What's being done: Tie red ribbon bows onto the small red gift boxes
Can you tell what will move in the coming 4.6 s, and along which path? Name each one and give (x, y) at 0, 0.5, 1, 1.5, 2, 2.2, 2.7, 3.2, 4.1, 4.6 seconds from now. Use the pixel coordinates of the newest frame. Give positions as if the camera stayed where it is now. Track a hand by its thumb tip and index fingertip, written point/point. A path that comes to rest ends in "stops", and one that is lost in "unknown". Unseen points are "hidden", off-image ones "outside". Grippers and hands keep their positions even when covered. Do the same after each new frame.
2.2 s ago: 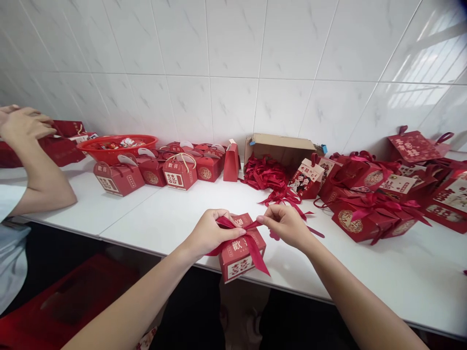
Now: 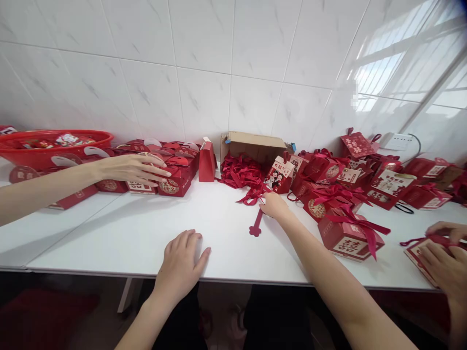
red gift box with cord handle: (175, 180) (175, 180) (181, 177) (184, 189) (209, 219) (211, 221) (206, 227) (209, 231) (212, 231) (214, 232)
red satin ribbon: (252, 197) (255, 154) (281, 153) (281, 160) (233, 174) (229, 186) (231, 199) (230, 202) (230, 204) (240, 226)
left hand: (206, 249)/(203, 241) (204, 247)/(201, 240) (182, 177)/(179, 179) (182, 179)/(171, 170) (194, 190)/(192, 198) (210, 201)/(201, 207) (197, 218)/(205, 207) (207, 218)/(212, 211) (211, 214)/(214, 215) (212, 212)/(215, 217)
right hand: (262, 201)/(261, 199) (270, 132)/(266, 126) (300, 131)/(313, 104) (283, 130)/(286, 131) (233, 177)/(239, 185) (231, 189)/(235, 195) (239, 201)/(243, 207) (242, 201)/(250, 205) (240, 204)/(247, 209) (227, 204)/(218, 191)

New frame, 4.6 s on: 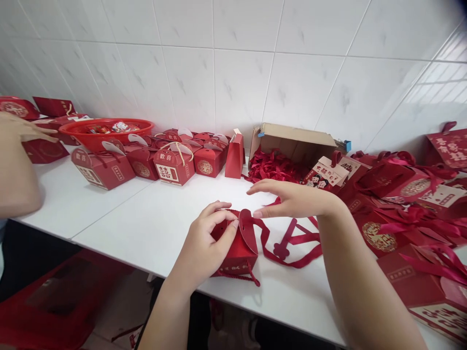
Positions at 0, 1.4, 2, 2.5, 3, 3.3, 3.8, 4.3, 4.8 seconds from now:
red gift box with cord handle: (237, 247) (235, 236) (241, 241) (241, 242) (242, 240) (242, 242) (234, 249) (238, 252) (238, 252)
red satin ribbon: (274, 253) (262, 236) (268, 243) (265, 241) (275, 251) (275, 253) (248, 229) (248, 223) (240, 224)
left hand: (237, 222)/(240, 228) (211, 214)/(206, 211) (217, 226)/(210, 207) (199, 207)/(198, 215) (212, 207)/(209, 209) (229, 220)/(221, 229) (209, 223)/(194, 235) (195, 219)/(206, 223) (138, 166)/(166, 171)
right hand: (258, 217)/(246, 194) (231, 204)/(235, 213) (221, 216)/(229, 225) (220, 210)/(226, 222) (259, 220)/(264, 216) (253, 230)/(257, 213) (253, 230)/(263, 215) (271, 225)/(264, 238) (316, 181)/(317, 182)

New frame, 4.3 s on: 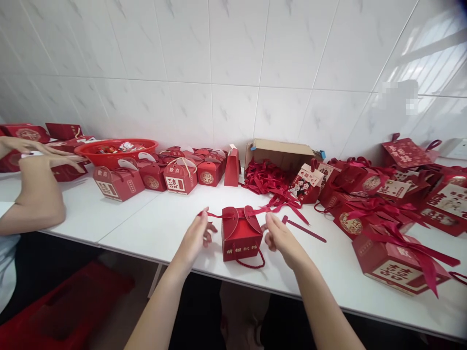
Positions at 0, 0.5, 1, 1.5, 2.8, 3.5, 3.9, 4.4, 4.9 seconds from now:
red satin ribbon: (248, 214) (243, 209) (244, 204) (247, 206) (242, 177) (240, 174) (246, 179) (242, 219) (244, 220)
left hand: (209, 212)/(216, 218) (176, 172)/(190, 176) (221, 143)/(226, 148) (227, 141)/(228, 143) (243, 156)/(245, 150) (241, 157)/(244, 156) (223, 164)/(222, 159) (204, 219)/(201, 217) (241, 219)/(230, 223)
right hand: (265, 213)/(261, 226) (292, 177)/(294, 179) (286, 146)/(286, 150) (289, 138)/(286, 143) (259, 165)/(245, 169) (261, 164)/(247, 168) (282, 162)/(270, 161) (294, 208)/(294, 205) (251, 215)/(265, 226)

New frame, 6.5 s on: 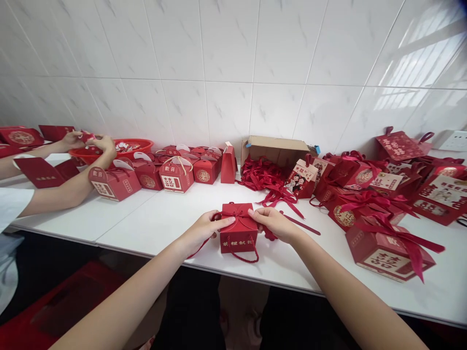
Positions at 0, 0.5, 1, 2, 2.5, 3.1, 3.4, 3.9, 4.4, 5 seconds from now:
red gift box with cord handle: (239, 229) (240, 230) (242, 232) (246, 232) (243, 232) (240, 234) (240, 235) (237, 237) (236, 240) (234, 246)
red satin ribbon: (240, 217) (241, 217) (244, 219) (243, 204) (241, 207) (242, 197) (236, 210) (232, 211) (234, 211) (237, 220)
left hand: (234, 219)/(234, 215) (233, 223)/(226, 222) (237, 219)/(232, 206) (239, 203)/(241, 196) (235, 210)/(226, 216) (246, 180)/(245, 174) (234, 213)/(228, 215) (232, 213)/(227, 214) (232, 210)/(227, 211) (231, 215)/(234, 216)
right hand: (248, 210)/(258, 225) (258, 214)/(266, 224) (264, 221)/(266, 229) (245, 207)/(238, 207) (245, 201)/(243, 210) (234, 212)/(235, 223) (236, 208)/(238, 220) (235, 212)/(233, 212) (236, 211)/(234, 220) (244, 219)/(238, 223)

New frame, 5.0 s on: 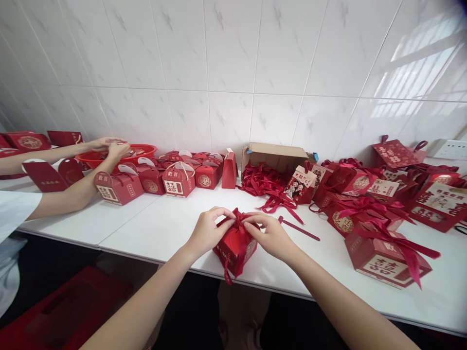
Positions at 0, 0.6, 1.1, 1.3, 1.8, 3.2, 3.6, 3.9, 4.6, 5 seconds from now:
red satin ribbon: (238, 224) (239, 225) (237, 228) (236, 227) (234, 229) (238, 234) stops
left hand: (233, 219)/(235, 220) (232, 219)/(235, 222) (231, 221)/(235, 222) (225, 221)/(231, 223) (223, 227)/(227, 227) (243, 227)/(229, 232) (239, 229)/(230, 232) (239, 229)/(225, 232) (243, 229)/(230, 233) (243, 230)/(224, 231)
right hand: (245, 223)/(239, 227) (248, 217)/(234, 213) (245, 221)/(235, 218) (247, 223)/(232, 227) (251, 226)/(234, 234) (252, 221)/(246, 225) (250, 224)/(249, 215) (253, 223)/(245, 219) (247, 226)/(248, 224) (245, 226)/(245, 226)

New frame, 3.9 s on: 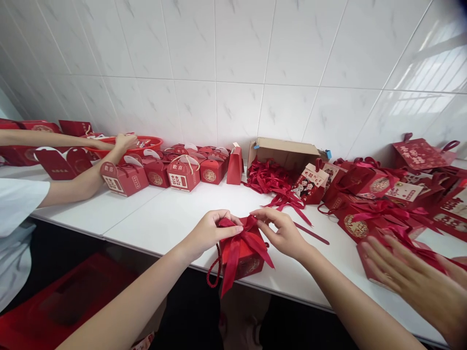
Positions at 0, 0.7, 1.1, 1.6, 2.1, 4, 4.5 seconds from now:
red gift box with cord handle: (242, 253) (241, 253) (242, 256) (242, 253) (246, 254) (444, 188) (401, 199)
red satin ribbon: (244, 233) (243, 232) (242, 232) (244, 231) (248, 230) outside (415, 190)
left hand: (243, 228)/(229, 231) (248, 228)/(234, 232) (248, 230)/(228, 230) (249, 230)/(235, 235) (254, 227)/(245, 234) (222, 228)/(217, 220) (230, 236)/(225, 231)
right hand: (259, 223)/(251, 218) (252, 226)/(253, 224) (251, 225)/(251, 225) (255, 221)/(259, 217) (257, 221)/(262, 218) (407, 192)/outside (328, 188)/(326, 177)

